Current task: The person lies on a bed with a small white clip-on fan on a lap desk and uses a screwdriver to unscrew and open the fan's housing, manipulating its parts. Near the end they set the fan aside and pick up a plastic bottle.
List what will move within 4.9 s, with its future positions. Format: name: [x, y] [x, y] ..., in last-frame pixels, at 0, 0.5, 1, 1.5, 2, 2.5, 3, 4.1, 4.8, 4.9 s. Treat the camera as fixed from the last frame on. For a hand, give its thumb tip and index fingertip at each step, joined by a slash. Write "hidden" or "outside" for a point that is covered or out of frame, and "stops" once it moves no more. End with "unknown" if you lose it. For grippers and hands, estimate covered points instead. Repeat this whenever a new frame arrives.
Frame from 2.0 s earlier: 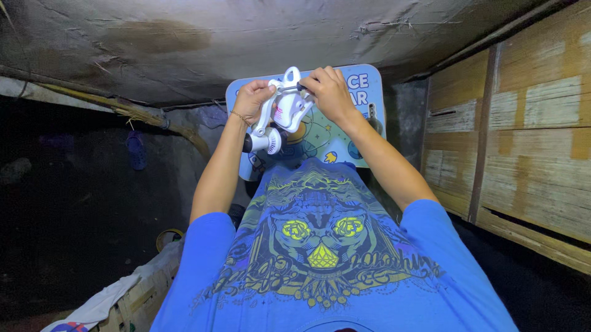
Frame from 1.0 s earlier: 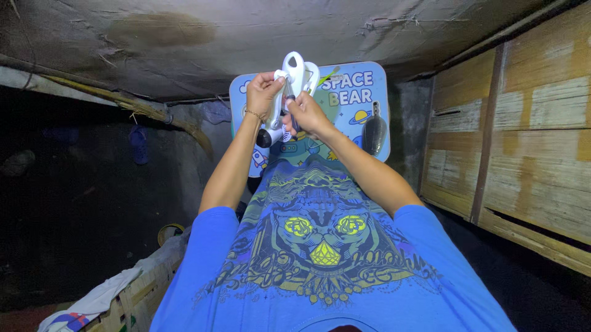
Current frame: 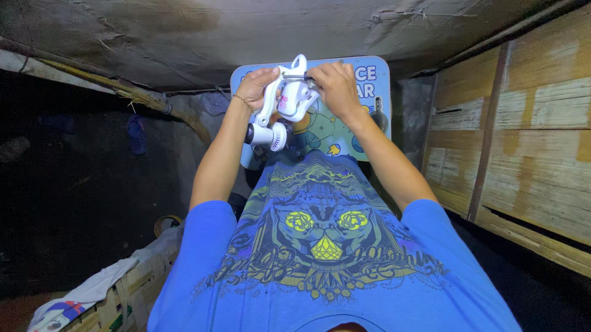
white clip-on fan: [280, 106] [279, 109] [279, 111] [279, 110] [281, 101] [285, 95] [284, 100] [281, 102] stops
black-handled screwdriver: [306, 77] [306, 79] [306, 79] [304, 88] [291, 95] [314, 90] [322, 84] [301, 100] stops
left hand: [275, 69]/[279, 71] [278, 75]/[280, 75] [280, 79]/[282, 79] [275, 77]/[277, 77] [279, 75]/[276, 74] [279, 70]/[276, 67] [277, 82]/[274, 83] [269, 83]/[270, 86] stops
right hand: [313, 84]/[310, 77] [317, 81]/[309, 74] [313, 78]/[309, 75] [307, 96]/[309, 87] [290, 100]/[295, 104] [300, 97]/[307, 93] [306, 97]/[316, 84] [302, 107]/[302, 94] stops

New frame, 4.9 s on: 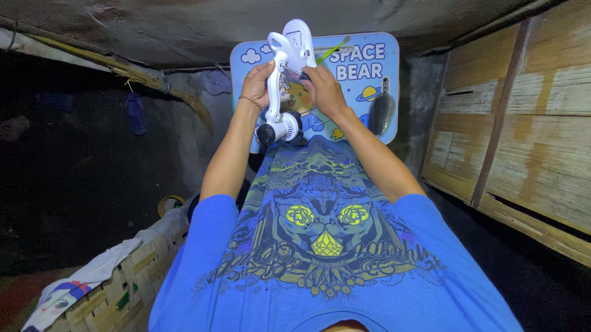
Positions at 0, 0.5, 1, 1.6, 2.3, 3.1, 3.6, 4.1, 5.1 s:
white clip-on fan: [283, 83] [281, 81] [281, 81] [284, 79] [363, 77] [273, 80] [273, 84] [273, 87] [277, 88]
black-handled screwdriver: [303, 77] [304, 72] [298, 83] [304, 79] [227, 41] [309, 65] [300, 61] [297, 62] [299, 80]
left hand: [272, 61]/[276, 64] [272, 58]/[273, 62] [272, 61]/[271, 64] [277, 58]/[274, 60] [361, 92]/[352, 86] [265, 54]/[265, 57] [268, 60]/[268, 62] [270, 62]/[271, 65] [272, 63]/[272, 67]
right hand: [305, 83]/[304, 69] [307, 78]/[304, 64] [294, 87]/[299, 85] [303, 67]/[295, 74] [219, 17]/[211, 25] [316, 71]/[311, 58] [311, 63]/[302, 56] [308, 59]/[300, 58] [301, 87]/[303, 79]

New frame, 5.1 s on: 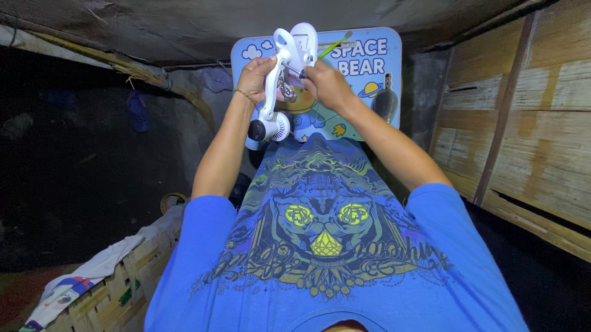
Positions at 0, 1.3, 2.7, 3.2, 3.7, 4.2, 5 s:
black-handled screwdriver: [302, 75] [315, 55] [330, 52] [312, 60] [310, 63] [297, 60] [293, 61]
left hand: [274, 57]/[274, 61] [273, 57]/[275, 62] [277, 68]/[281, 73] [272, 72]/[280, 76] [270, 66]/[278, 71] [265, 66]/[271, 67] [264, 68]/[275, 69]
right hand: [304, 82]/[306, 74] [313, 65]/[317, 48] [321, 70]/[327, 47] [314, 68]/[310, 40] [313, 70]/[310, 56] [307, 64]/[298, 55] [299, 64]/[291, 57]

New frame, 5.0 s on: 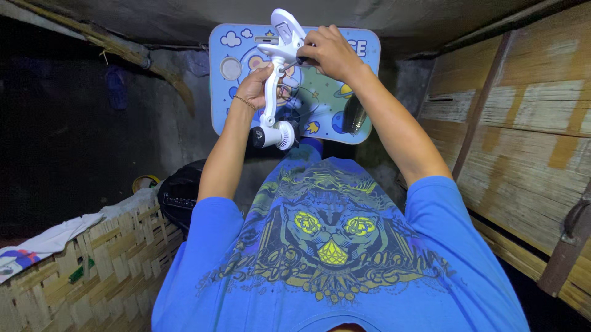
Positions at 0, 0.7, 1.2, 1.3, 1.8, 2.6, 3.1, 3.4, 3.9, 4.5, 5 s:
black-handled screwdriver: [301, 60] [298, 55] [301, 59] [300, 59] [298, 66] [299, 65] [303, 64] [304, 61] [303, 62] [295, 70] [290, 76]
left hand: [270, 63]/[281, 65] [270, 60]/[279, 64] [271, 58]/[276, 63] [270, 59]/[277, 63] [272, 56]/[278, 62] [265, 53]/[274, 56] [268, 54]/[277, 58] [269, 56]/[277, 59] [267, 56]/[277, 59] [265, 54]/[275, 60] [269, 57]/[275, 64]
right hand: [307, 64]/[300, 56] [309, 56]/[298, 51] [304, 63]/[305, 56] [303, 65]/[305, 60] [300, 69]/[303, 79] [303, 72]/[301, 60] [307, 70]/[306, 57] [309, 68]/[306, 55] [307, 68]/[306, 57] [297, 77]/[301, 67] [290, 82]/[298, 84]

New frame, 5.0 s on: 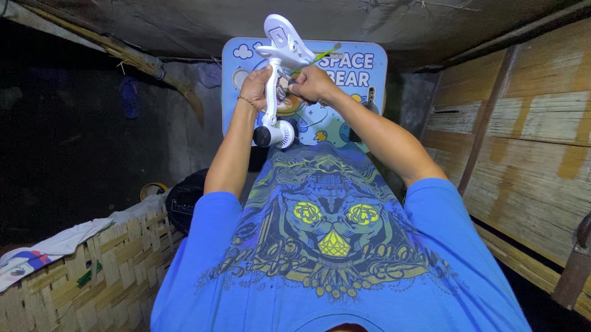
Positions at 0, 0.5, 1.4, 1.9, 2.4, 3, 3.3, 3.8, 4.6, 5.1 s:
white clip-on fan: [275, 80] [273, 76] [271, 75] [271, 75] [271, 74] [270, 73] [271, 74] [274, 76] [279, 74] [293, 77]
black-handled screwdriver: [291, 81] [311, 70] [292, 74] [292, 73] [291, 73] [286, 72] [286, 72] [290, 78] [315, 35] [326, 27]
left hand: [270, 64]/[277, 71] [266, 60]/[275, 65] [259, 60]/[271, 64] [259, 60]/[271, 65] [260, 59]/[269, 64] [259, 58]/[269, 63] [261, 59]/[271, 64] [265, 60]/[273, 67] [277, 56]/[278, 63] [296, 53]/[295, 56]
right hand: [291, 87]/[300, 90] [309, 79]/[314, 66] [293, 82]/[294, 67] [294, 81]/[294, 67] [293, 80]/[293, 66] [294, 81]/[294, 72] [293, 81]/[296, 73] [289, 85]/[295, 72] [301, 57]/[314, 41] [304, 45]/[326, 16]

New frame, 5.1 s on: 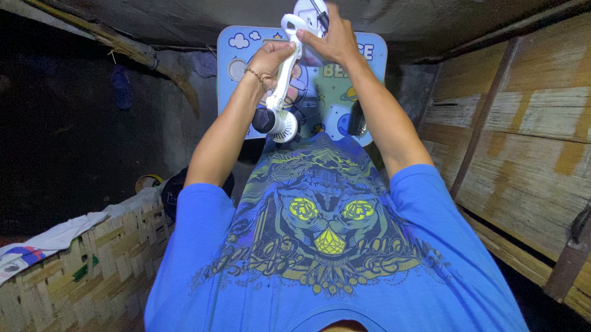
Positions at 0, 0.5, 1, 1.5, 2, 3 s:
white clip-on fan: [289, 68] [301, 68] [288, 84] [304, 80] [296, 75] [292, 54]
black-handled screwdriver: [322, 17] [347, 40] [332, 97] [339, 101] stops
smoky translucent plastic fan blade: [362, 113] [362, 113] [362, 113] [362, 113] [366, 108] [370, 14]
left hand: [292, 43]/[292, 46] [290, 91]/[292, 51] [298, 69]/[292, 68] [310, 64]/[304, 65] [297, 48]/[295, 54] [291, 20]/[285, 25]
right hand: [300, 35]/[323, 5] [332, 30]/[337, 53] [326, 97]/[332, 96] [337, 101]/[356, 92] [344, 115]/[378, 107] [363, 8]/outside

